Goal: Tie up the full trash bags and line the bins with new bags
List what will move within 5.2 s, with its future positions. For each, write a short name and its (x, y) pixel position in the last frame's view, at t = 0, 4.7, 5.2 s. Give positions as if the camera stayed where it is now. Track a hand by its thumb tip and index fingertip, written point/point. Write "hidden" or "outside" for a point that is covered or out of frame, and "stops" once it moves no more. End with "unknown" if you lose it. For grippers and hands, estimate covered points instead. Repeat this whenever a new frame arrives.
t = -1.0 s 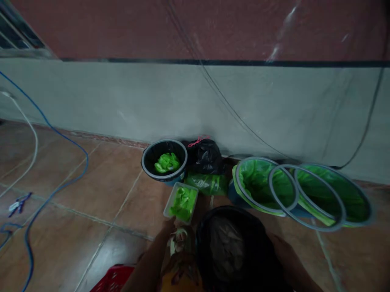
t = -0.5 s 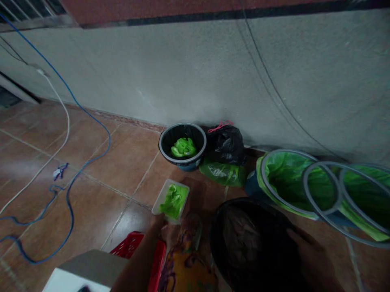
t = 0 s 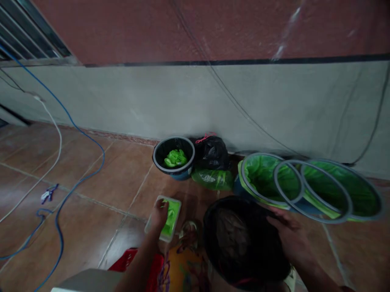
black trash bag with red drawstring: (244, 242) (254, 270) (242, 252)
right hand: (267, 216)/(268, 210) outside (300, 291)/(276, 280)

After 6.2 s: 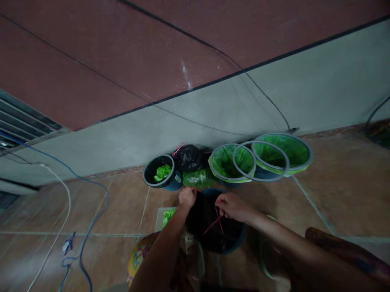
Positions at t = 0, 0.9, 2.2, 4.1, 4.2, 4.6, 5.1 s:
black trash bag with red drawstring: (211, 220) (221, 228) (216, 220) stops
left hand: (196, 192)/(197, 192) (212, 206)/(213, 197) (216, 204)/(220, 203) (216, 200)/(216, 199) (214, 203)/(217, 199) (218, 202)/(221, 206) (217, 196)/(219, 203)

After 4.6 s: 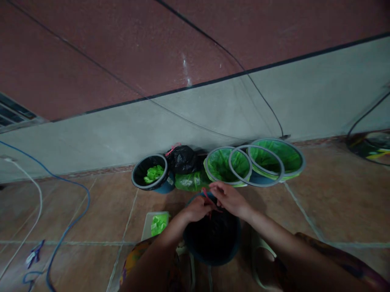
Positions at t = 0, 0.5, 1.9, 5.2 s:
black trash bag with red drawstring: (213, 228) (213, 228) (213, 231) (151, 193)
left hand: (214, 209)/(217, 213) (213, 202)/(215, 209) (208, 209)/(214, 206) (132, 177)/(134, 166)
right hand: (213, 192)/(208, 189) (215, 203)/(216, 209) (210, 206)/(203, 205) (151, 176)/(152, 175)

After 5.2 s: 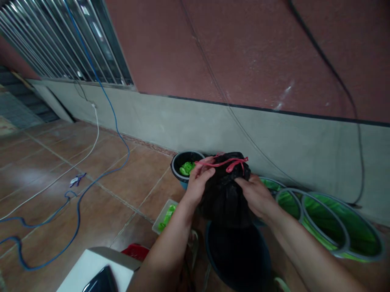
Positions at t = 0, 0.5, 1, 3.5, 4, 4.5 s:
black trash bag with red drawstring: (226, 191) (213, 202) (208, 207) (210, 204) stops
left hand: (216, 169)/(214, 159) (200, 169)/(196, 165) (198, 168)/(197, 166) unknown

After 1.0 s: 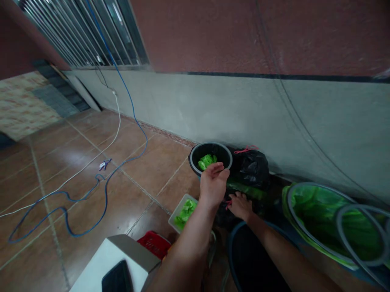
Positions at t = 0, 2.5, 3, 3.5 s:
green plastic bin liner: (185, 213) hidden hidden (186, 224)

